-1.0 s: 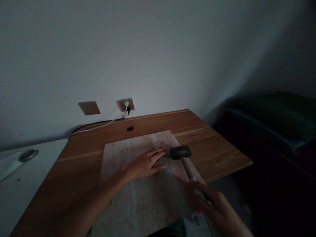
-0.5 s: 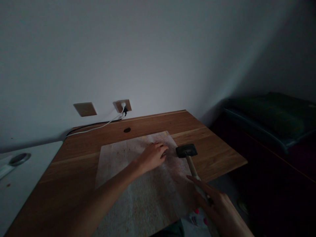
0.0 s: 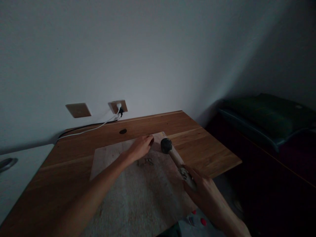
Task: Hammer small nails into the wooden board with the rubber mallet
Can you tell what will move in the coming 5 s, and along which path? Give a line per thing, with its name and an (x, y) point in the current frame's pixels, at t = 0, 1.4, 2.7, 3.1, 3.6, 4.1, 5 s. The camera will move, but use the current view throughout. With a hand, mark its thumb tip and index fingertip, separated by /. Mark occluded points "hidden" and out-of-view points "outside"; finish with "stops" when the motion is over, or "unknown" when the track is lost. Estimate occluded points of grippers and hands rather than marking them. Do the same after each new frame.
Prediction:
black rubber mallet with wooden handle: (178, 162) (178, 161) (172, 153) stops
left hand: (148, 144)/(154, 144) (152, 142)/(157, 143) (156, 144)/(160, 138) (156, 144)/(159, 139) (156, 144)/(160, 136) stops
right hand: (187, 179)/(180, 165) (179, 176)/(177, 168) (171, 163)/(172, 156) stops

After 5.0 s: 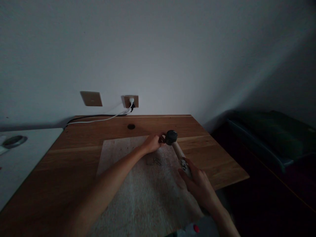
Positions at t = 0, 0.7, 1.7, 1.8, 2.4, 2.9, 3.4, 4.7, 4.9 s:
black rubber mallet with wooden handle: (180, 156) (180, 156) (184, 162) (184, 163) (183, 162) (184, 162) (184, 162) (176, 156) (172, 158)
small metal nail: hidden hidden hidden hidden hidden (160, 145) (158, 141) stops
left hand: (163, 144)/(168, 137) (163, 144)/(168, 137) (164, 146)/(166, 139) (164, 146)/(164, 139) (156, 162)/(160, 164) (159, 148)/(160, 147) (157, 143)/(159, 142) (156, 144)/(160, 138) (154, 145)/(161, 138)
right hand: (181, 168)/(179, 161) (182, 168)/(180, 160) (184, 173)/(182, 165) (183, 174)/(182, 167) (184, 174)/(182, 166) (185, 174)/(182, 166) (184, 172)/(182, 166) (176, 167)/(175, 158) (173, 168)/(170, 159)

